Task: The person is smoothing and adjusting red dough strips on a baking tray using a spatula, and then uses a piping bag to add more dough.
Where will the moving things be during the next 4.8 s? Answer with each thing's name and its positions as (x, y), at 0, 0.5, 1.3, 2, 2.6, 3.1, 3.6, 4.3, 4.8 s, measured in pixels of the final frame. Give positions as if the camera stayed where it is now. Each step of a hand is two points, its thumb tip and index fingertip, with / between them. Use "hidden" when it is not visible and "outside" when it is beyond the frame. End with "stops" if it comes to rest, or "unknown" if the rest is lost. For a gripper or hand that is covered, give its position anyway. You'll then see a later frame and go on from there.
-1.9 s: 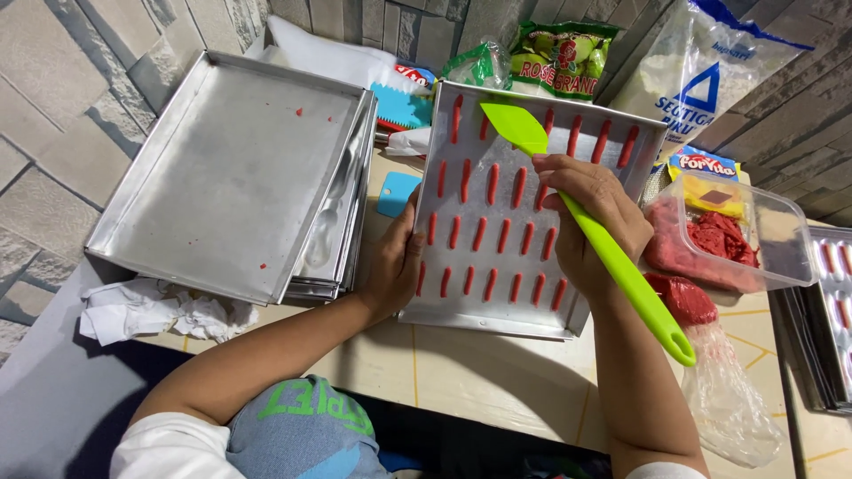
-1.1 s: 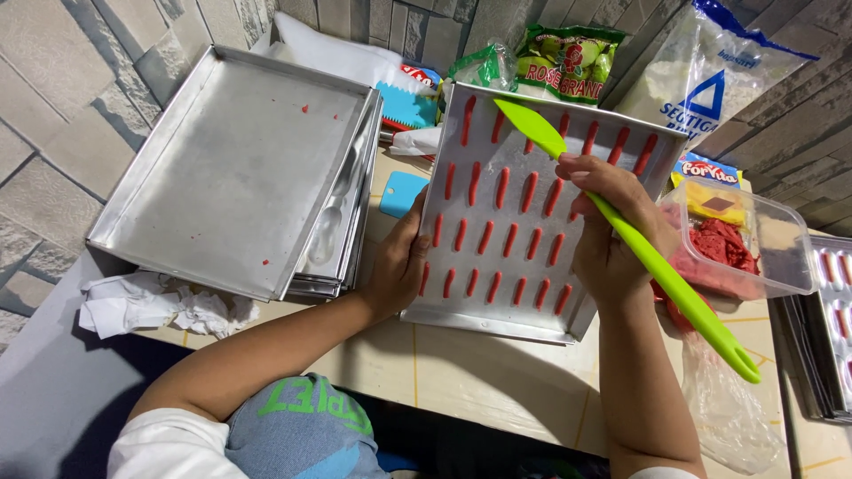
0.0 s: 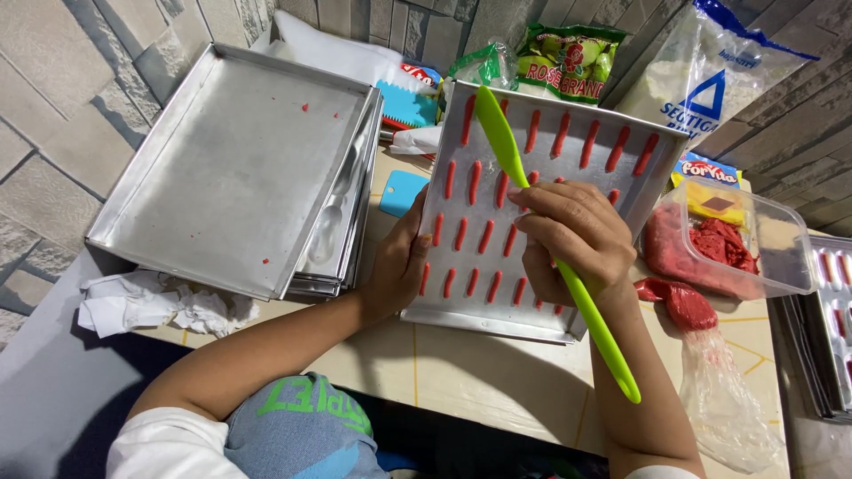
lime green spatula: (549, 237) (568, 254) (566, 271) (591, 277) (533, 279) (521, 280) (528, 269) (539, 255) (554, 232)
right hand: (539, 226)/(515, 233) (542, 237)/(530, 236) (526, 240)/(524, 231) (535, 239)/(538, 230) (476, 263)/(479, 246) (468, 262)/(469, 247) (474, 252)/(478, 241) (494, 244)/(493, 239) (517, 222)/(512, 226)

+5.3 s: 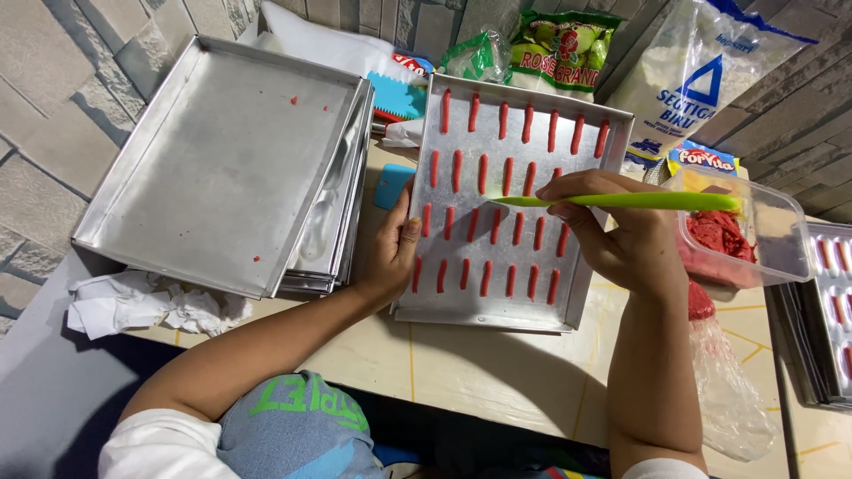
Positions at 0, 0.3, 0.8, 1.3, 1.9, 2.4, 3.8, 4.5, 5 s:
lime green spatula: (599, 201) (595, 201) (601, 212) (598, 211) (593, 223) (592, 229) (604, 222) (600, 207) (632, 204)
right hand: (552, 198)/(542, 203) (555, 200)/(541, 207) (547, 200)/(538, 207) (544, 202)/(533, 203) (546, 194)/(545, 189) (548, 200)/(536, 201) (542, 214)/(539, 208) (546, 203)/(538, 208) (576, 197)/(569, 201)

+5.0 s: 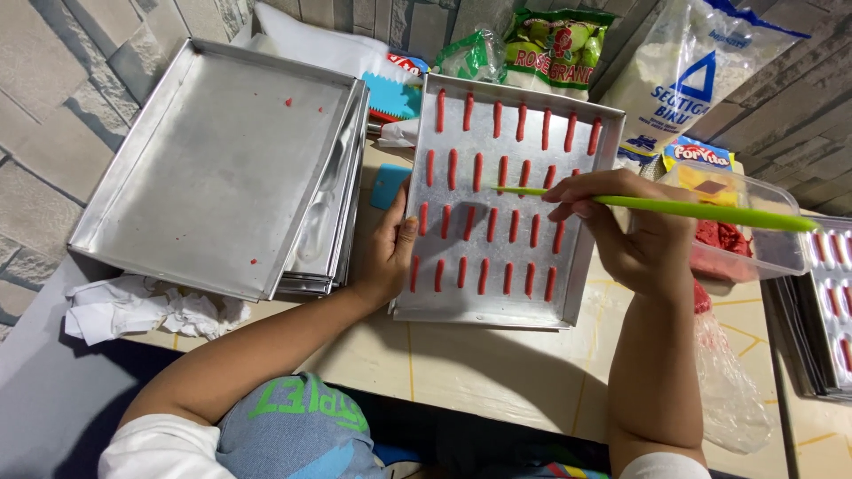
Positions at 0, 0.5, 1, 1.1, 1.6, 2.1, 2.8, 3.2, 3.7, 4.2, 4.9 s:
lime green spatula: (626, 202) (744, 269) (717, 274) (723, 276) (708, 271) (836, 299) (754, 249) (709, 242) stops
flat metal tray with red dough strips: (502, 205) (498, 218) (498, 224) (498, 223) (500, 224) (498, 228) (485, 186) (473, 172) (477, 170) (511, 220) outside
piping bag with red dough: (704, 319) (704, 319) (704, 319) (704, 319) (704, 319) (704, 319) (704, 319) (704, 319) (645, 309) (566, 276) (566, 276)
left hand: (413, 221)/(407, 179) (418, 220)/(412, 187) (418, 216)/(411, 186) (418, 215)/(414, 184) (421, 217)/(419, 188) (424, 218)/(420, 190) (409, 203)/(407, 180) (397, 202)/(391, 174) (397, 201)/(392, 172) (419, 214)/(420, 188) (489, 313)/(508, 286)
right hand: (570, 196)/(563, 200) (703, 227)/(692, 220) (703, 246)/(678, 244) (712, 248)/(685, 243) (698, 248)/(676, 242) (828, 274)/(813, 265) (742, 269)/(767, 230) (701, 290)/(744, 281) (603, 309)/(637, 290) (650, 293)/(612, 277) outside

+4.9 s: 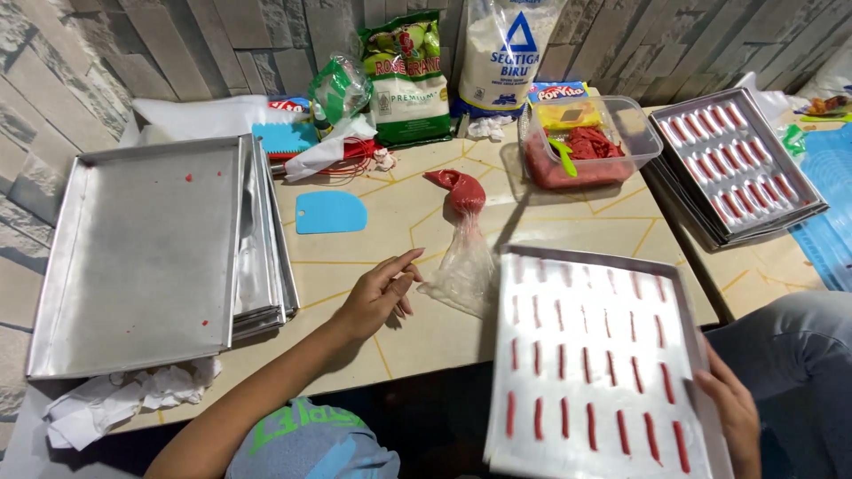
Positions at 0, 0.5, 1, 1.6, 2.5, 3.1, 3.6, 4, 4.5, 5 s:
flat metal tray with red dough strips: (599, 366) (630, 283) (612, 267) stops
piping bag with red dough: (466, 224) (466, 224) (466, 224) (454, 202) (392, 235) (393, 256) (387, 253) (391, 248) (398, 245) (400, 243)
left hand: (410, 276)/(421, 250) (419, 290)/(427, 259) (403, 294)/(414, 268) (375, 277)/(376, 248) (382, 241)/(393, 245) (395, 250)/(391, 276) (382, 256)/(384, 282) (380, 261)/(382, 287) (393, 262)/(393, 289) (394, 262)/(392, 289)
right hand: (697, 369)/(704, 338) (689, 332)/(720, 329) (704, 317)/(743, 288) (451, 192)/(444, 186) (386, 224)/(386, 173) (413, 185)/(382, 200) (369, 223)/(372, 234) (365, 222)/(380, 238) (370, 212)/(381, 220) (391, 195)/(393, 203)

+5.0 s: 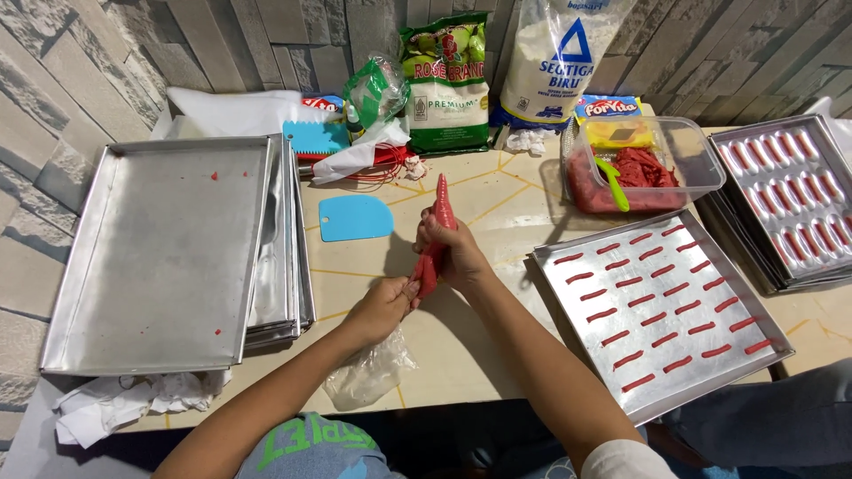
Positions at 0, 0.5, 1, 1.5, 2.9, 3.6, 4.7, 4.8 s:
piping bag with red dough: (429, 263) (422, 258) (419, 258) (415, 264) (417, 248) (426, 250) (432, 253) (436, 256)
left hand: (421, 283)/(415, 311) (410, 270)/(415, 295) (410, 275)/(413, 295) (403, 280)/(409, 292) (401, 273)/(406, 289) (416, 264)/(419, 283) (409, 268)/(417, 286) (414, 272)/(416, 291)
right hand: (424, 213)/(425, 220) (437, 213)/(415, 209) (422, 216)/(414, 222) (411, 225)/(407, 242) (422, 255)/(406, 228) (420, 220)/(412, 212) (459, 200)/(438, 212) (455, 208)/(446, 223)

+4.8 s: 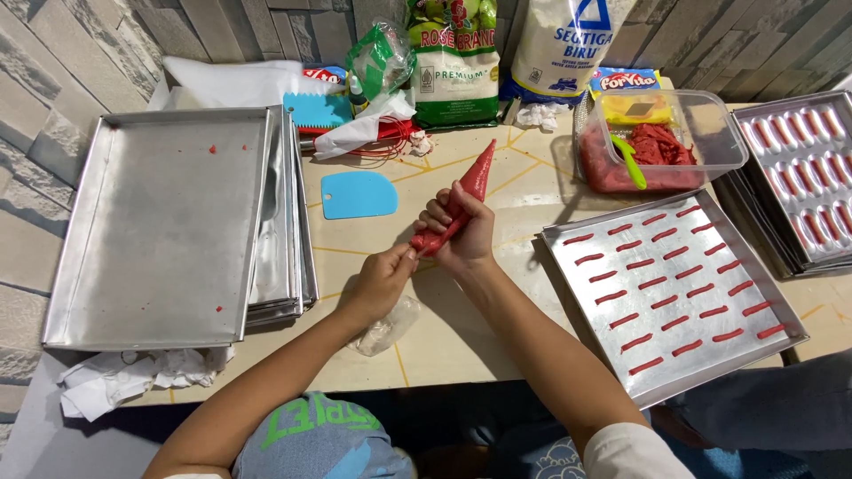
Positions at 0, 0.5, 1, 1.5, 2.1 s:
right hand: (456, 185)/(446, 201) (425, 212)/(428, 225) (457, 189)/(456, 201) (448, 197)/(446, 208) (455, 189)/(453, 203)

